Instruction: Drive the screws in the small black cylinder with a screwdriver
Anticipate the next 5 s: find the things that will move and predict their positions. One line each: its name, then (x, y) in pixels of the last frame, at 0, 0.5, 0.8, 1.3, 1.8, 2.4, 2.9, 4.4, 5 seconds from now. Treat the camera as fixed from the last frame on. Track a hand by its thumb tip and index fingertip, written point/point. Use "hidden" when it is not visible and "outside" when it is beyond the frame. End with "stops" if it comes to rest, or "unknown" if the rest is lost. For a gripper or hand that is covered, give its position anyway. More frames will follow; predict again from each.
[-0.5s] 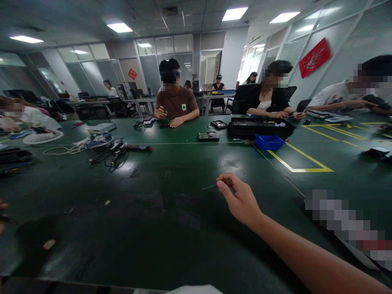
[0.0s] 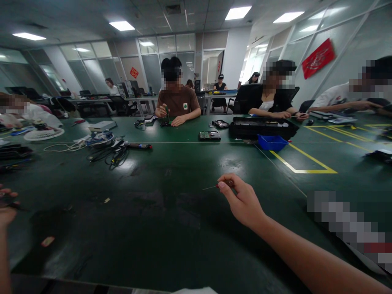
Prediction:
small black cylinder with silver rim: hidden (101, 166) (183, 174) (196, 189) stops
small red-handled screwdriver: (219, 185) (220, 184) (221, 177) (224, 184) (223, 184) (223, 182) (220, 186) (222, 187) (219, 184)
right hand: (220, 183)/(218, 184) (220, 182)/(217, 181) (222, 180)/(219, 175) (228, 183)/(225, 178) (225, 181)/(224, 181) (224, 177)/(225, 179) (222, 186)/(220, 183) (225, 177)/(221, 179) (223, 182)/(221, 180)

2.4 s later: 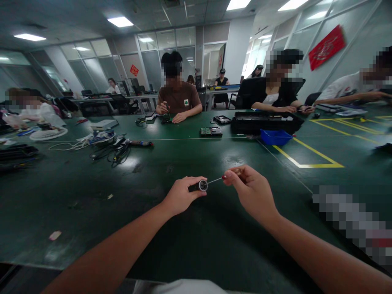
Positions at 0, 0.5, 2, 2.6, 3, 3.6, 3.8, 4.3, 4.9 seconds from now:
right hand: (225, 172)/(226, 175) (223, 181)/(221, 179) (226, 172)/(223, 174) (224, 177)/(222, 175) (225, 176)/(221, 172) (231, 165)/(226, 171) (232, 165)/(229, 170) (224, 175)/(221, 177) (224, 176)/(221, 177)

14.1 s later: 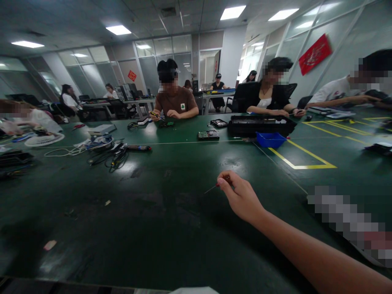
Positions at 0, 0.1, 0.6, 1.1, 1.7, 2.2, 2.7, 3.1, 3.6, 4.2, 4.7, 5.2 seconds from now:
small black cylinder with silver rim: hidden hidden (127, 160) (195, 189) (196, 187) (199, 191) (197, 190) stops
small red-handled screwdriver: (218, 185) (218, 185) (220, 183) (225, 179) (220, 182) (220, 184) (220, 184) (220, 185) (218, 184) (218, 184) (219, 184) (218, 187)
right hand: (219, 179)/(217, 182) (219, 178)/(217, 182) (222, 178)/(219, 180) (231, 175)/(225, 173) (225, 177)/(221, 179) (221, 181)/(219, 181) (223, 179)/(218, 179) (222, 179)/(216, 171) (222, 181)/(218, 170) (220, 182)/(217, 180) (222, 178)/(217, 176) (221, 180)/(219, 184)

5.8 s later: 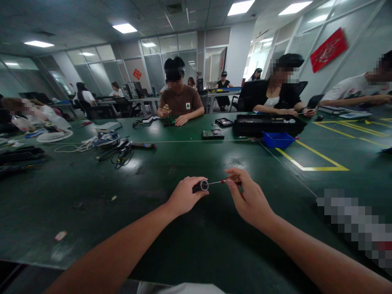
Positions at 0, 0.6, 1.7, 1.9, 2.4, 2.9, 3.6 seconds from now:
small black cylinder with silver rim: (201, 186) (202, 187) (200, 184) (201, 185) (201, 187) (196, 178) (201, 183)
left hand: (207, 193)/(209, 180) (208, 193)/(209, 181) (207, 191)/(207, 179) (207, 192)/(207, 180) (207, 194)/(208, 183) (203, 182)/(201, 171) (207, 191)/(205, 184)
right hand: (228, 180)/(225, 172) (228, 178)/(225, 177) stops

